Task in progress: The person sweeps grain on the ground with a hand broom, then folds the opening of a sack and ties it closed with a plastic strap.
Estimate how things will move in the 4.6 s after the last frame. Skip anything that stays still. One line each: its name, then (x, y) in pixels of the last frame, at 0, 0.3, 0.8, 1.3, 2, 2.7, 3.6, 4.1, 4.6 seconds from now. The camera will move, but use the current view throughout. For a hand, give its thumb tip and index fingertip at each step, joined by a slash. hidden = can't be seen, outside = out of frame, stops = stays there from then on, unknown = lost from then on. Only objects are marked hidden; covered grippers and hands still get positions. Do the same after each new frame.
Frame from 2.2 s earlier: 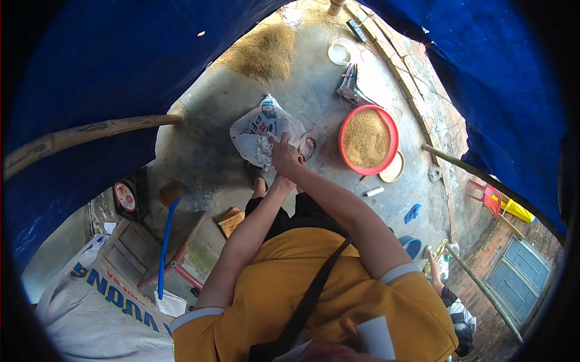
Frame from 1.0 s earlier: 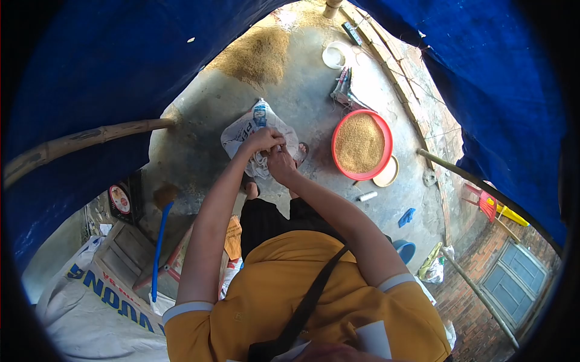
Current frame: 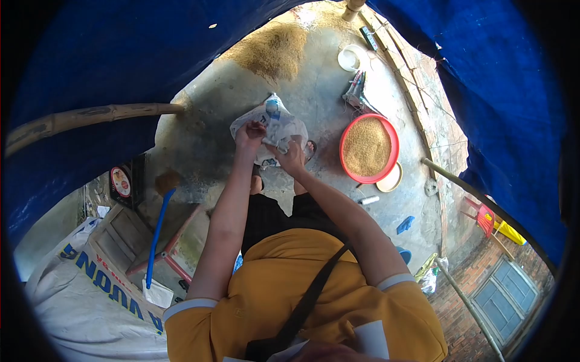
white printed woven sack: (270, 128) (270, 128) (260, 133) (260, 138) (271, 135) (268, 139) (259, 137) (264, 135) (264, 132)
thin plastic tie strap: (264, 138) (266, 134) (262, 152) (272, 164) (289, 171) (273, 167) (266, 154) (270, 154) (261, 153)
left hand: (249, 121)/(249, 125) (255, 121)/(259, 131) (255, 157)/(262, 163) (287, 183)/(287, 177) (293, 184)/(292, 164) (269, 174)/(265, 166) (274, 156)/(275, 155) (269, 153)/(272, 153) (241, 153)/(241, 158)
right hand: (269, 150)/(283, 136) (280, 123)/(287, 128) (269, 130)/(274, 133) (272, 141)/(292, 146) (277, 169)/(294, 166) (285, 174)/(278, 172) (267, 155)/(268, 141) (273, 162)/(276, 161) (289, 145)/(286, 143)

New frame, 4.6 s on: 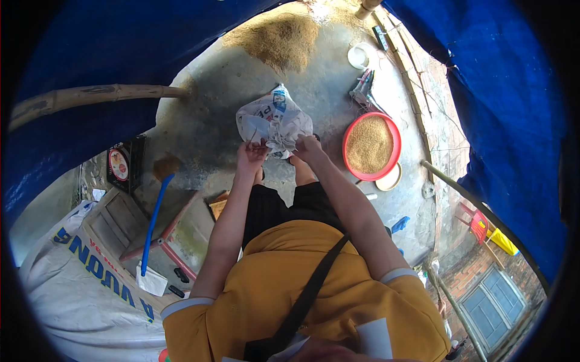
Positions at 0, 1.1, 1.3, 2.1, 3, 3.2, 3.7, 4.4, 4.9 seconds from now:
left hand: (250, 140)/(251, 146) (251, 135)/(254, 141) (268, 129)/(267, 136) (276, 140)/(273, 141) (271, 138)/(273, 142) (275, 138)/(275, 142) (264, 141)/(262, 147) (247, 131)/(258, 133) (267, 135)/(267, 132)
right hand: (299, 136)/(296, 134) (279, 138)/(279, 144) (284, 139)/(282, 144) (276, 151)/(275, 146) (282, 145)/(288, 146) (283, 147)/(289, 148) (305, 138)/(301, 139) (302, 131)/(297, 133) (293, 140)/(289, 140)

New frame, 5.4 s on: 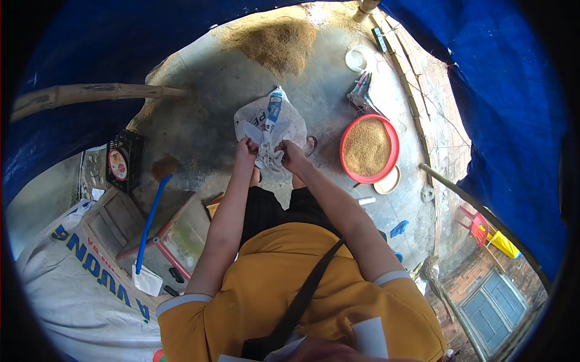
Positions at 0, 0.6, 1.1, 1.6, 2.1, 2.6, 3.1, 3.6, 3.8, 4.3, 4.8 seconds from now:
thin plastic tie strap: (266, 146) (261, 153) (265, 141) (267, 133) (276, 144) (278, 140) (275, 141) (277, 142) (277, 145) (275, 140) (275, 137)
left hand: (247, 135)/(248, 139) (240, 137)/(236, 143) (243, 135)/(243, 139) (274, 122)/(271, 123) (276, 147)/(275, 145) (272, 138)/(271, 140) (267, 136)/(272, 137) (274, 141)/(276, 144) (276, 142)/(278, 145) (270, 140)/(271, 139) (270, 136)/(270, 132)
right hand: (280, 142)/(278, 145) (275, 155)/(274, 160) (286, 132)/(285, 134) (268, 141)/(264, 145) (285, 136)/(276, 134) (292, 136)/(287, 133) (286, 146)/(282, 144) (284, 143)/(278, 142) (283, 148)/(280, 147) (285, 147)/(284, 144) (282, 142)/(286, 139)

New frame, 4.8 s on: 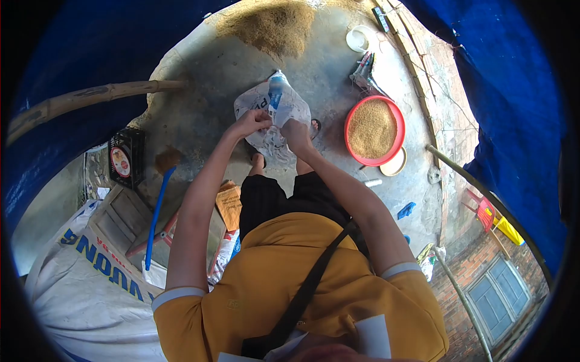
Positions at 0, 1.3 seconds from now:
right hand: (283, 130)/(287, 127) (289, 140)/(294, 139)

